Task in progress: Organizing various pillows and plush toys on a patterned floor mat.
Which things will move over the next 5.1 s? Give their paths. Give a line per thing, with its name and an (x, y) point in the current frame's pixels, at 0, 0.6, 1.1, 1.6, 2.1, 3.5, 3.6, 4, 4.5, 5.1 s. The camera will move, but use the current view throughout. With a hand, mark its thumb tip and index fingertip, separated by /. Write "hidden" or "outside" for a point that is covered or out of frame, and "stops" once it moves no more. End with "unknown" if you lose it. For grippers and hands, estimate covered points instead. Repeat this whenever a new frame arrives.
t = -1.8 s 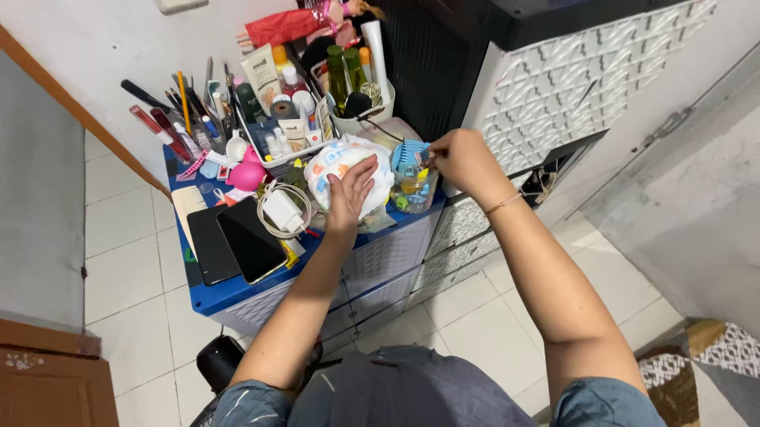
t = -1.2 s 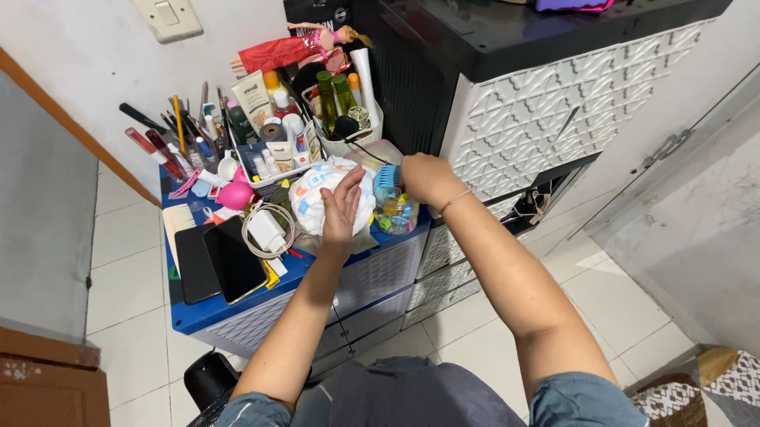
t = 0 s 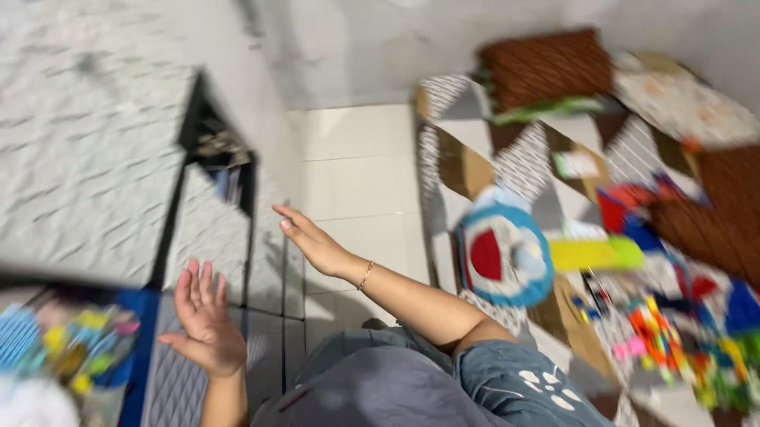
left hand: (158, 340)/(185, 268) (390, 225)/(414, 222) (440, 143)/(465, 144) (455, 88)/(480, 95) (484, 61)/(509, 75) (568, 44)/(588, 61) (571, 50)/(589, 66) (585, 72)/(602, 88) (615, 73)/(627, 91) (639, 74)/(647, 88)
right hand: (284, 226)/(274, 209) (521, 266)/(508, 265) (576, 200)/(562, 201) (603, 167)/(592, 170) (593, 161)/(588, 164) (631, 105)/(626, 110) (633, 105)/(630, 110) (635, 127)/(635, 131) (645, 130)/(644, 138) (674, 124)/(671, 135)

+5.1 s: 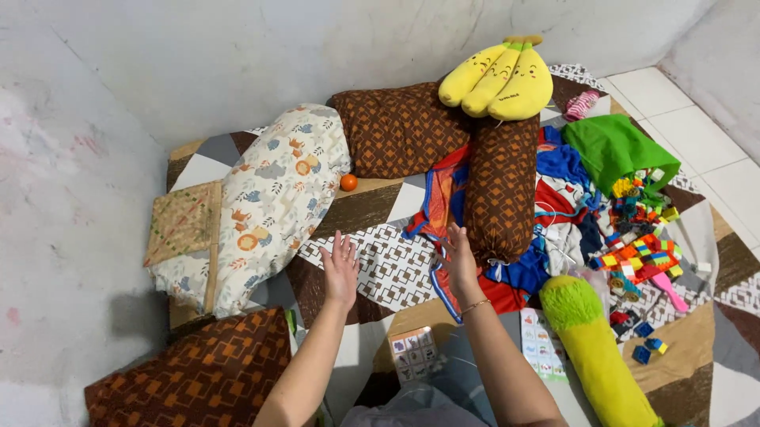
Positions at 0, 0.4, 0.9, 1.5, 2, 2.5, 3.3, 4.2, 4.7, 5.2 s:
brown patterned pillow: (398, 130) (398, 130) (398, 130) (415, 124) (431, 147) (417, 188) (391, 199) outside outside outside
left hand: (318, 247)/(337, 229) (337, 225)/(351, 212) (361, 202)/(369, 195) (348, 229)/(357, 228) (381, 185)/(389, 197) (386, 236)/(368, 268) (304, 327)/(312, 323) outside outside outside
right hand: (464, 228)/(451, 222) (458, 187)/(448, 189) (436, 175)/(427, 184) (426, 153)/(423, 156) (490, 168)/(476, 164) (442, 203)/(437, 213) (426, 138)/(408, 134) (271, 304)/(270, 298) (246, 311)/(237, 280) (254, 378)/(223, 353)

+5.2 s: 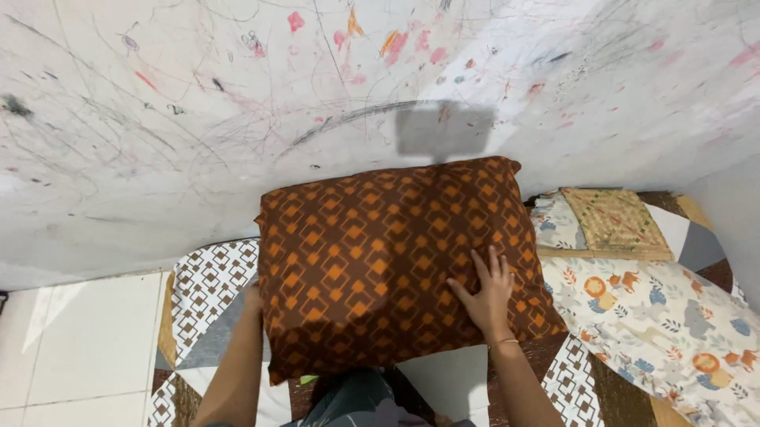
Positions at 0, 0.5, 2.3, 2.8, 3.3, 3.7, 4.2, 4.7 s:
brown patterned pillow: (401, 267) (387, 258) (382, 258) (389, 253) (413, 257) stops
left hand: (278, 272)/(269, 266) (265, 238)/(266, 240) (249, 275)/(253, 267) unknown
right hand: (451, 279)/(476, 250) (522, 228)/(534, 222) (552, 323)/(567, 318) (499, 323)/(498, 317) (575, 286)/(601, 277) (423, 212)/(439, 185) (557, 285)/(557, 289) (592, 336)/(573, 333)

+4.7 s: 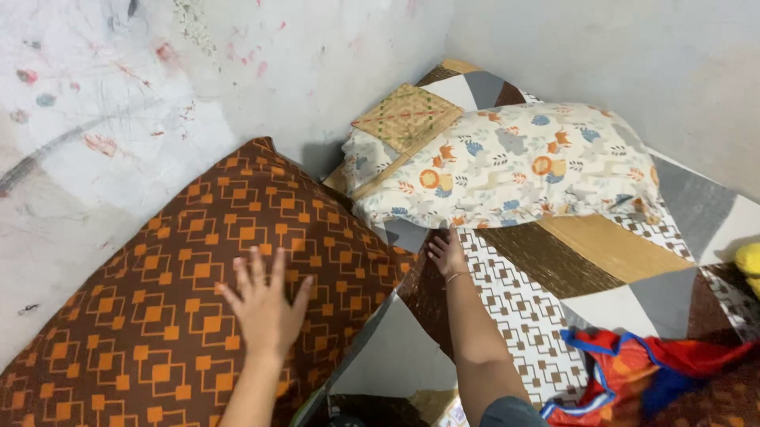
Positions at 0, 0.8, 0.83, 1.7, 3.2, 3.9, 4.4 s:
white animal-print pillow: (511, 166) (508, 176) (508, 176) (535, 221) (672, 348) (502, 301) (478, 309)
woven bamboo hand fan: (407, 119) (407, 119) (407, 119) (449, 231) outside outside outside
left hand: (311, 278)/(275, 246) (394, 261)/(395, 259) (392, 259)/(392, 258) (463, 324)/(461, 321) outside (448, 402)/(455, 345) (359, 401)/(368, 341)
right hand: (453, 224)/(447, 231) (453, 235)/(449, 232) (460, 237)/(457, 234) (465, 292)/(466, 296) outside (563, 301)/(533, 303) (603, 304)/(570, 285)

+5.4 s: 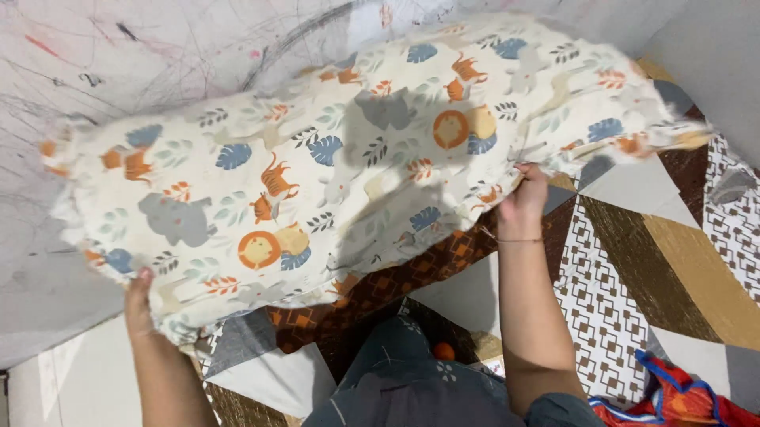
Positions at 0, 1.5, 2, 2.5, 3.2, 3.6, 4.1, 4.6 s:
small orange ball: (443, 351) (443, 351) (443, 351) (447, 346) (540, 360) hidden hidden hidden
animal picture card: (493, 381) (493, 381) (493, 381) (470, 363) (581, 401) outside outside outside
left hand: (155, 269)/(159, 260) (346, 246)/(334, 211) (460, 337)/(450, 330) (448, 363)/(444, 334) (564, 363)/(567, 366) outside outside outside
right hand: (521, 162)/(513, 146) (541, 262)/(540, 268) (481, 337)/(484, 336) (476, 350)/(481, 341) outside/(615, 423) outside outside outside

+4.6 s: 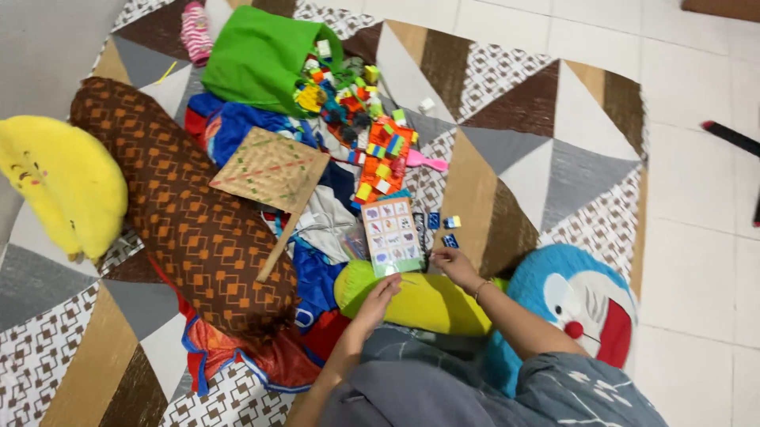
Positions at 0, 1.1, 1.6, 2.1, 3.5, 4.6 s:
yellow banana plush: (62, 184) (62, 184) (53, 208) (120, 291) outside outside
left hand: (394, 284)/(400, 275) (158, 295)/(158, 284) (169, 307)/(180, 297) (220, 338)/(221, 332) outside outside
right hand: (431, 259)/(431, 255) (150, 252)/(155, 239) (109, 237)/(132, 217) (186, 305)/(178, 304) outside/(206, 412) outside

